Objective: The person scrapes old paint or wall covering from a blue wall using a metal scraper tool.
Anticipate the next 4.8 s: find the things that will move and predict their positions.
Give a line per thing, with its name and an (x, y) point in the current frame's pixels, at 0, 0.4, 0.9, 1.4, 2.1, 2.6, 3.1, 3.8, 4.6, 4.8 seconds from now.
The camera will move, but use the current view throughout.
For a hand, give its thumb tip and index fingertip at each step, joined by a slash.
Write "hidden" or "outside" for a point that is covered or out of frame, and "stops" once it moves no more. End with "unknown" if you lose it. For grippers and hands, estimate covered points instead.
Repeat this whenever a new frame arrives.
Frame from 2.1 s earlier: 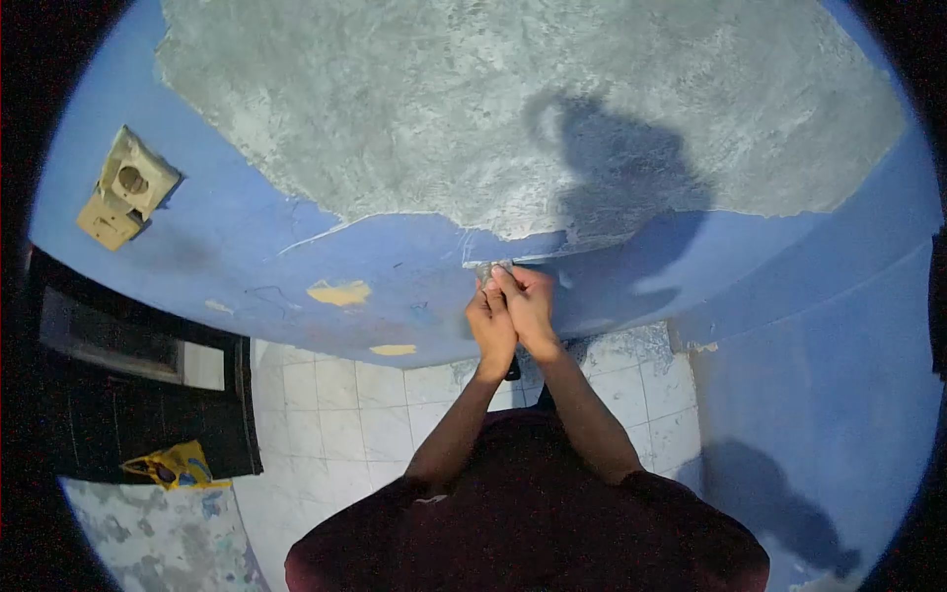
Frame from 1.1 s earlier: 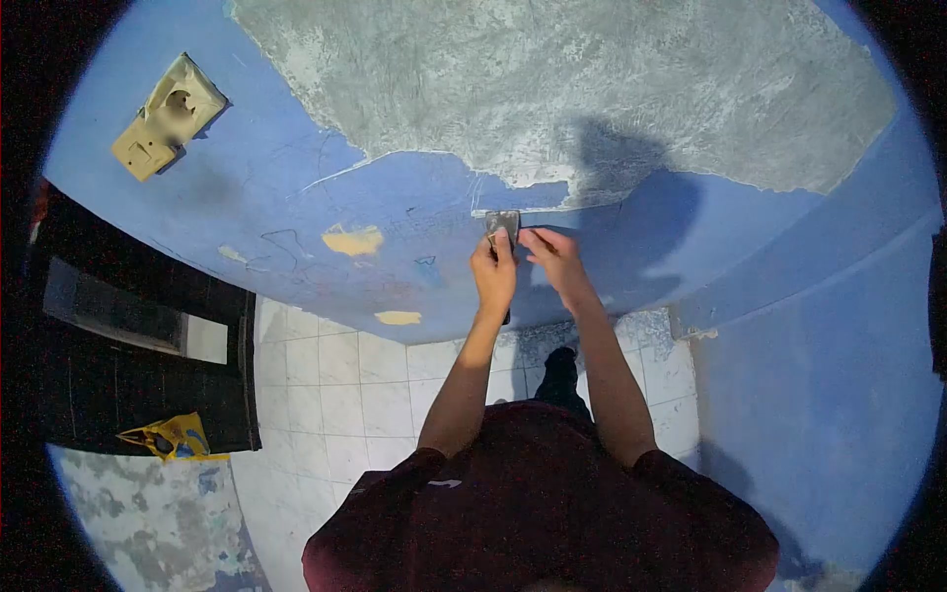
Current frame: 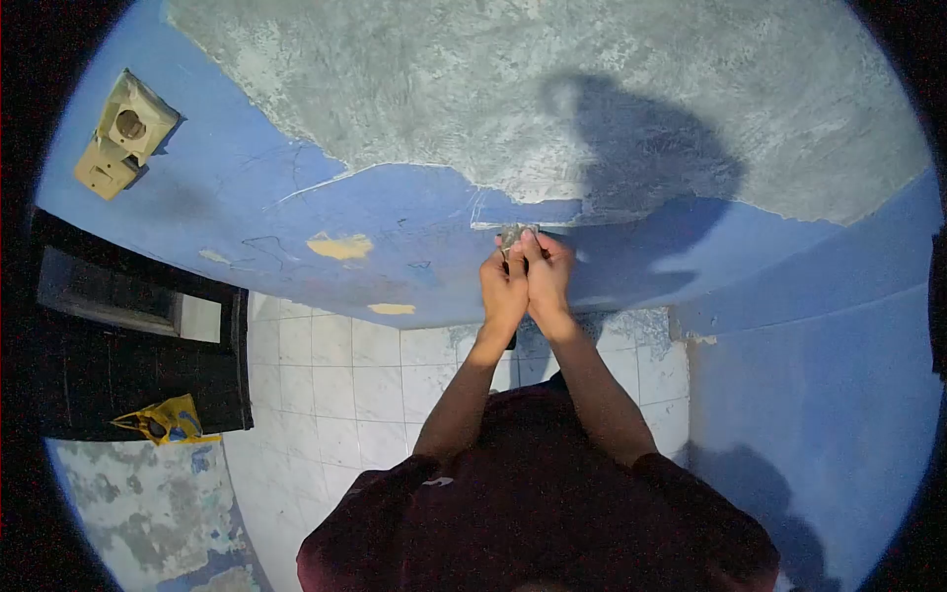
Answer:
metal scraper with black handle: (513, 266) (517, 266) (526, 280) (556, 271) (554, 270) (554, 264) (550, 266) (511, 283) (499, 277) (493, 272)
left hand: (516, 244)/(526, 258) (517, 242)/(525, 262) (523, 251)/(534, 278) (554, 245)/(563, 265) (553, 244)/(559, 261) (558, 241)/(564, 253) (552, 244)/(556, 250) (510, 253)/(517, 273) (498, 247)/(505, 263) (492, 243)/(500, 259)
right hand: (524, 232)/(514, 249) (525, 233)/(520, 249) (565, 262)/(558, 250) (563, 237)/(558, 253) (558, 238)/(554, 257) (564, 234)/(558, 249) (564, 232)/(556, 252) (537, 255)/(529, 266) (505, 234)/(490, 240) (502, 230)/(489, 238)

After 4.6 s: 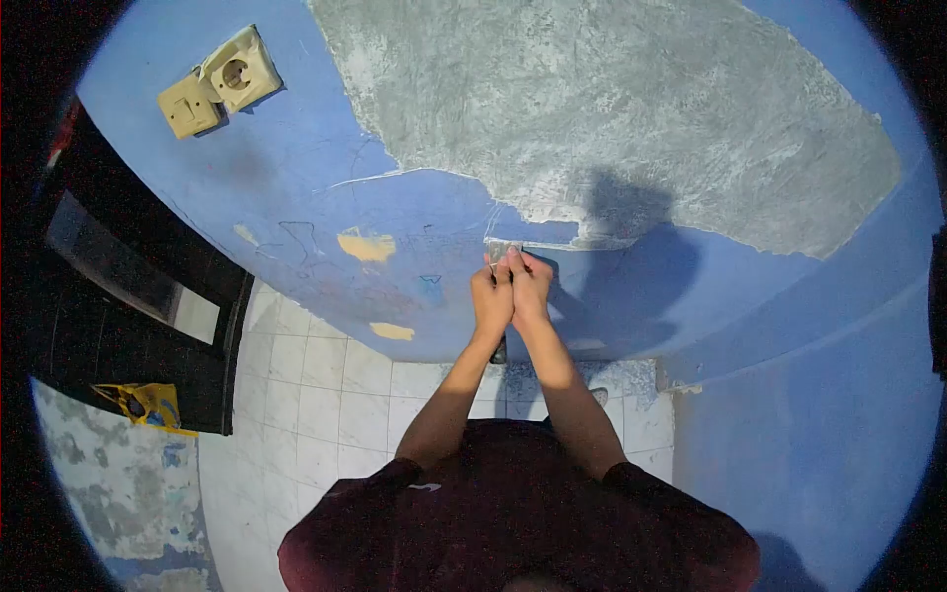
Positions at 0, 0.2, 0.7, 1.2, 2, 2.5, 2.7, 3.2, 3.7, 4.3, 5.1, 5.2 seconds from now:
metal scraper with black handle: (503, 287) (499, 283) (499, 276) (502, 280) (486, 290) (496, 283) (497, 280) (494, 277) (491, 276) (470, 276) (491, 288) (492, 286)
left hand: (506, 259)/(509, 276) (500, 257)/(505, 274) (507, 256)/(508, 273) (503, 256)/(506, 267) (487, 264)/(495, 284) (496, 259)/(503, 276) (494, 260)/(501, 276) (496, 258)/(498, 274) (490, 257)/(490, 268) (498, 260)/(484, 263) (487, 275)/(499, 299) (487, 273)/(498, 297)
right hand: (512, 251)/(498, 255) (510, 247)/(497, 254) (515, 252)/(504, 256) (510, 249)/(500, 260) (506, 269)/(495, 271) (505, 251)/(486, 256) (505, 251)/(490, 256) (505, 252)/(494, 264) (496, 254)/(485, 265) (501, 282)/(482, 280) (500, 253)/(485, 255) (499, 252)/(485, 255)

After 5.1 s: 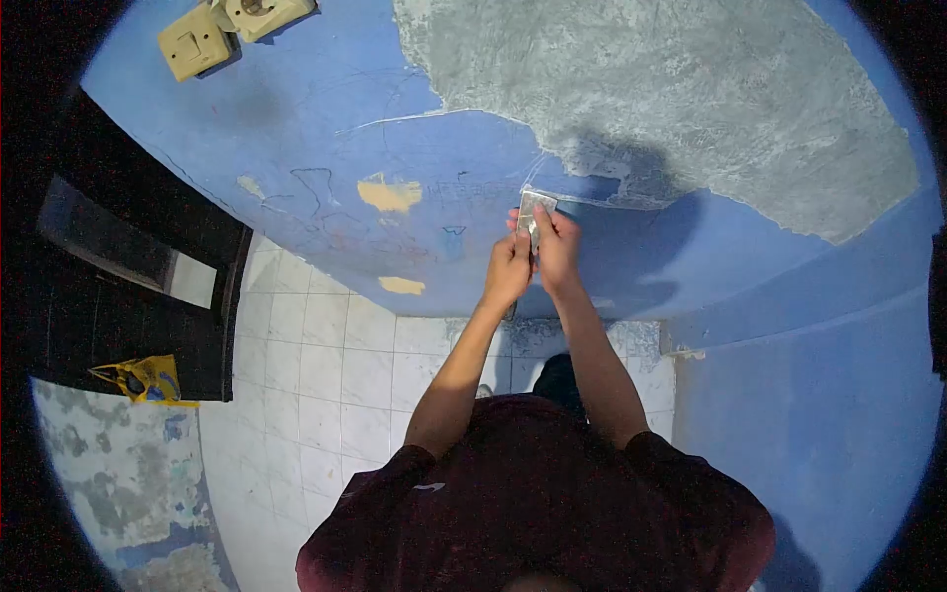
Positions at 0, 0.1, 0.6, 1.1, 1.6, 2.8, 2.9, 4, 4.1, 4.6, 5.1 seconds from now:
left hand: (523, 228)/(534, 254) (523, 226)/(533, 251) (522, 221)/(531, 238) (518, 226)/(525, 242) (523, 219)/(530, 236) (517, 218)/(515, 242) (518, 216)/(519, 241) (527, 205)/(527, 222) stops

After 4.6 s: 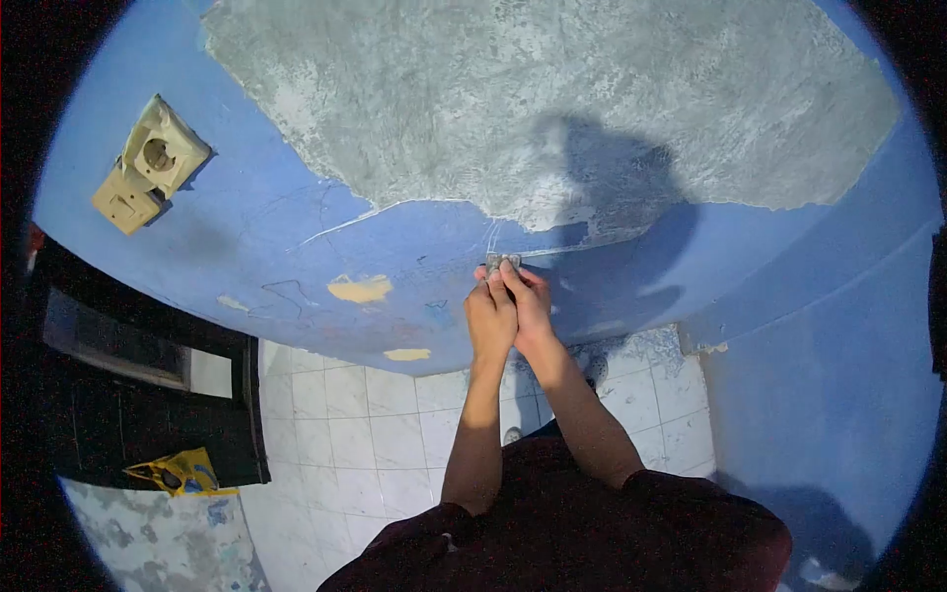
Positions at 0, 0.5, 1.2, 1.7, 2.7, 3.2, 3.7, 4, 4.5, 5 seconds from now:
left hand: (494, 271)/(502, 286) (492, 272)/(498, 285) (495, 274)/(503, 284) (495, 272)/(499, 286) (493, 272)/(491, 282) (497, 283)/(500, 295) (517, 280)/(519, 288) (517, 278)/(520, 286) (501, 279)/(506, 298) (505, 274)/(510, 291)
right hand: (504, 263)/(492, 267) (502, 261)/(492, 267) (505, 261)/(492, 270) (504, 263)/(492, 268) (502, 263)/(485, 272) (509, 269)/(491, 271) (528, 269)/(513, 271) (530, 270)/(514, 270) (508, 272)/(498, 277) (511, 263)/(497, 271)

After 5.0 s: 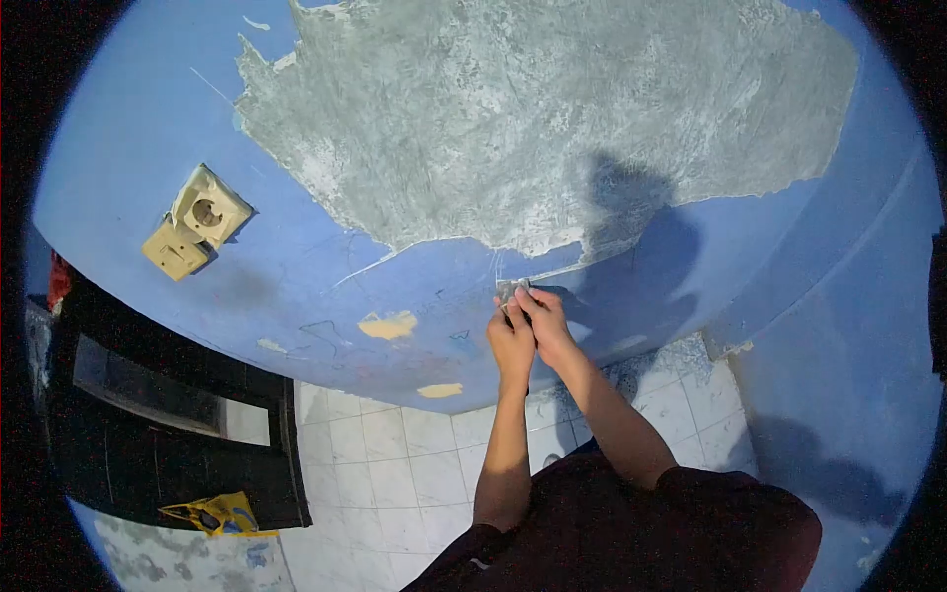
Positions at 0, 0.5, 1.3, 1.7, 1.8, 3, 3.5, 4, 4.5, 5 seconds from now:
metal scraper with black handle: (516, 320) (514, 321) (512, 318) (525, 319) (532, 321) (512, 315) (516, 324) (522, 316) (528, 315) (567, 282)
left hand: (513, 298)/(521, 313) (511, 292)/(518, 311) (509, 292)/(512, 307) (516, 295)/(531, 315) (521, 297)/(538, 318) (492, 291)/(516, 314) (512, 302)/(525, 320) (520, 294)/(524, 309) (522, 292)/(528, 308) (560, 259)/(565, 278)
right hand: (518, 288)/(507, 297) (516, 287)/(508, 299) (513, 286)/(505, 297) (538, 299)/(534, 307) (567, 305)/(563, 311) (552, 320)/(549, 325) (533, 305)/(524, 309) (527, 290)/(522, 295) (531, 286)/(527, 291) (572, 252)/(563, 265)

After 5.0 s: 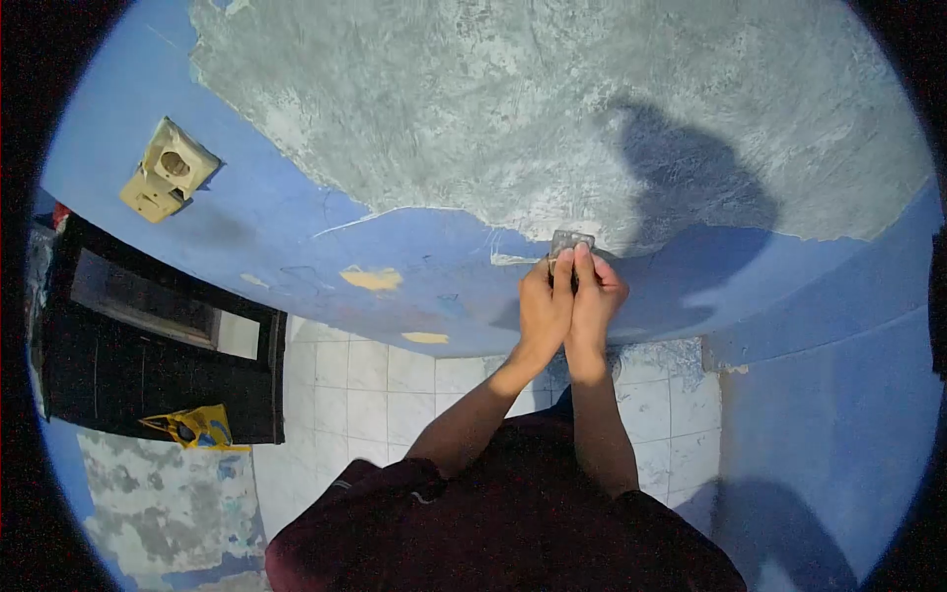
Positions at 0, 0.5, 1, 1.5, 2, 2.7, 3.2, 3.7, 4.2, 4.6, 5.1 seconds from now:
metal scraper with black handle: (568, 278) (522, 308) (520, 301) (524, 299) (526, 297) (548, 302) (541, 302) (544, 309) (540, 305) (536, 301) (545, 301)
left hand: (566, 254)/(568, 272) (520, 284)/(526, 299) (521, 279)/(522, 296) (524, 279)/(526, 287) (523, 274)/(526, 279) (529, 274)/(548, 299) (515, 268)/(540, 295) (538, 276)/(552, 306) (539, 277)/(540, 286) (535, 274)/(543, 275) (544, 271)/(555, 273)
right hand: (583, 247)/(569, 257) (529, 275)/(519, 287) (532, 277)/(520, 285) (534, 277)/(521, 289) (532, 276)/(526, 283) (621, 312)/(621, 312) (622, 341)/(619, 327) (552, 285)/(548, 283) (546, 271)/(547, 274) (547, 269)/(546, 271) (553, 267)/(553, 264)

